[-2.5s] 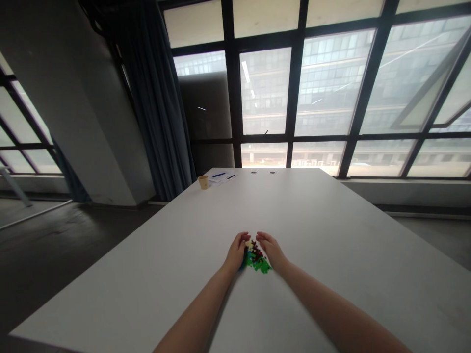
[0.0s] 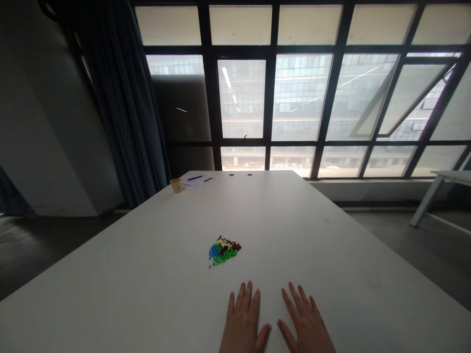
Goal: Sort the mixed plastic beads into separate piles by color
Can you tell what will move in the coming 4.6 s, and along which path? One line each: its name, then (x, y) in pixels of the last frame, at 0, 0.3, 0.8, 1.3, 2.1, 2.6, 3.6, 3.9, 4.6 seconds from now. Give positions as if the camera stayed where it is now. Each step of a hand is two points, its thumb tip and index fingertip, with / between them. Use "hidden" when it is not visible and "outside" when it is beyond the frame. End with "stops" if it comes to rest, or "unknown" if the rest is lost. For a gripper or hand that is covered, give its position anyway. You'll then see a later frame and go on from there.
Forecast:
left hand: (269, 328)/(262, 292) (267, 327)/(261, 292) (263, 324)/(261, 292) (263, 323)/(261, 292) (229, 251)/(232, 250) (222, 251)/(223, 240) (218, 245)/(221, 244) (215, 246)/(222, 243) (217, 259)/(218, 245)
right hand: (280, 322)/(280, 293) (280, 321)/(280, 292) (281, 321)/(281, 292) (281, 320)/(281, 291) (272, 303)/(264, 287) (236, 261)/(234, 244) (238, 246)/(230, 246) (238, 245)/(230, 244) (231, 251)/(226, 247)

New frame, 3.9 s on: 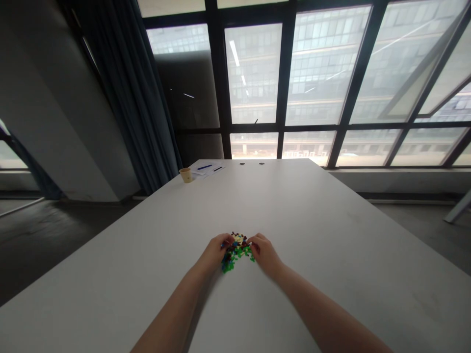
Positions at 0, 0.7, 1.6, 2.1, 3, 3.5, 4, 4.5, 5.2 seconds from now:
left hand: (228, 248)/(235, 245) (230, 262)/(231, 245) (238, 255)/(239, 239) (229, 238)/(233, 234) (237, 243)/(239, 231) (238, 261)/(232, 232) (239, 246)/(242, 243) (244, 251)/(248, 250) (280, 252)/(278, 255)
right hand: (254, 247)/(245, 246) (246, 254)/(241, 249) (243, 252)/(235, 246) (248, 229)/(240, 227) (249, 282)/(247, 239) (238, 236)/(238, 226) (288, 248)/(290, 261) (291, 259)/(290, 270) (282, 259)/(279, 252)

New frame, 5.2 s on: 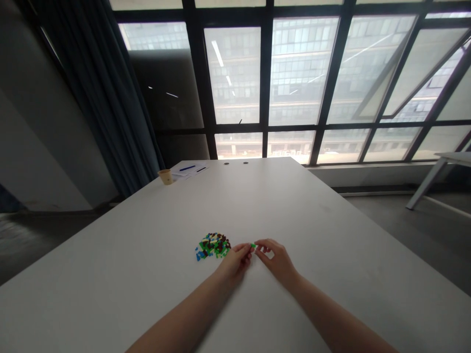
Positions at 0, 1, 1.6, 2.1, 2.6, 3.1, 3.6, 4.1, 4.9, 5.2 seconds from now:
green bead: (253, 246) (254, 248) (254, 237) (253, 230) stops
dark brown bead: hidden hidden hidden hidden hidden (248, 245) (249, 248) (251, 247) (252, 256) (253, 254)
left hand: (254, 244)/(253, 248) (245, 245)/(245, 247) (233, 251)/(234, 248) (229, 248)/(233, 252) (242, 244)/(238, 236) (249, 247)/(243, 235) (249, 249)/(243, 239) (250, 249)/(245, 240) (250, 251)/(246, 243) (236, 242)/(239, 239)
right hand: (257, 251)/(254, 245) (256, 251)/(254, 247) (256, 229)/(255, 227) (271, 230)/(267, 230) (258, 241)/(253, 238) (250, 247)/(248, 244) (251, 251)/(247, 249) (252, 249)/(250, 248) (256, 249)/(253, 249) (255, 259)/(250, 254)

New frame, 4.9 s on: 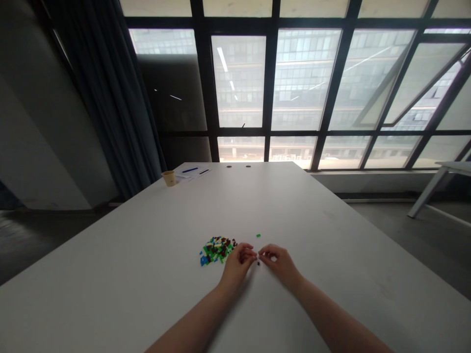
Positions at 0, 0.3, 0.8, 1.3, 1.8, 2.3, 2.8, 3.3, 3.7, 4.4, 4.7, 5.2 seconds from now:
dark brown bead: (258, 263) (259, 260) (259, 255) (256, 256) (256, 254) (276, 235) stops
dark brown bead: hidden hidden hidden hidden hidden hidden hidden hidden hidden (256, 250) (257, 250) (283, 229)
left hand: (256, 257)/(252, 249) (241, 247)/(245, 244) (242, 247)/(246, 246) (257, 257)/(256, 257) (257, 253)/(254, 253) (240, 248)/(245, 248) (236, 249)/(241, 250) (235, 247)/(237, 249) (234, 247)/(238, 252) (255, 252)/(254, 251) (256, 253)/(254, 251) (261, 261)/(261, 259)
right hand: (262, 255)/(259, 255) (260, 265)/(256, 261) (259, 258)/(257, 254) (257, 258)/(261, 257) (258, 258)/(257, 257) (278, 236)/(277, 235) (285, 242)/(275, 235) (285, 242)/(275, 235) (283, 243)/(274, 235) (258, 255)/(257, 252) (260, 254)/(258, 254) (285, 230)/(284, 230)

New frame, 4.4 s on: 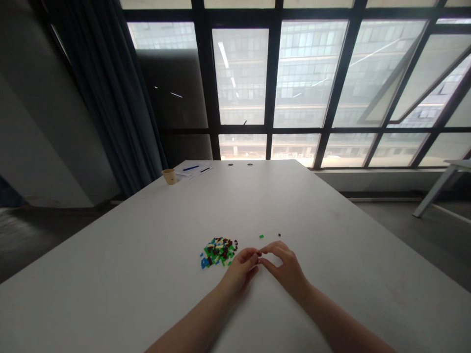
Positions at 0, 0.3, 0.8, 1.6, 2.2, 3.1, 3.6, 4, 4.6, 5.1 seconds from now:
dark brown bead: (260, 254) (261, 254) (288, 230) (283, 236) stops
pale pinkish-white bead: hidden hidden hidden hidden (264, 261) (263, 260) (263, 259) (265, 250) stops
left hand: (259, 256)/(257, 254) (260, 256)/(257, 254) (265, 264)/(265, 262) (264, 267)/(265, 266) (264, 260)/(265, 261) (262, 257)/(262, 261) (265, 260)/(263, 261) (234, 237)/(233, 235) (233, 253)/(238, 251) (236, 262)/(239, 264)
right hand: (262, 259)/(261, 255) (264, 258)/(262, 258) (290, 231)/(288, 231) (291, 270)/(287, 270) (264, 262)/(263, 262) (264, 262)/(261, 259) (264, 258)/(261, 259) (266, 249)/(265, 249) (274, 249)/(266, 248) (275, 249)/(268, 247)

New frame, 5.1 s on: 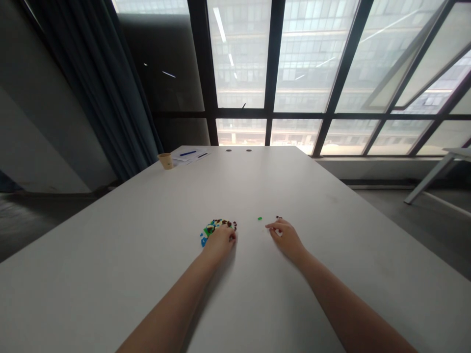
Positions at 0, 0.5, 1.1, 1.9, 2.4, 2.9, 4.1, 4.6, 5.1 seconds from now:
dark brown bead: hidden hidden (252, 230) (284, 219) (281, 219) (281, 219) (281, 219) (281, 219) hidden
green bead: hidden hidden hidden hidden hidden hidden (254, 237) (256, 240) (265, 224)
left hand: (234, 240)/(237, 242) (231, 232)/(233, 236) (249, 234)/(248, 227) (236, 230)/(239, 230) (228, 228)/(233, 230) (231, 237)/(233, 236) (257, 237)/(254, 241) (258, 237)/(256, 241) (223, 222)/(229, 220)
right hand: (271, 229)/(265, 228) (271, 230)/(264, 229) (263, 235)/(259, 231) (285, 218)/(283, 220) (286, 218)/(284, 217) (283, 220)/(279, 220) (259, 241)/(255, 235) (258, 242)/(255, 238) (266, 224)/(266, 222)

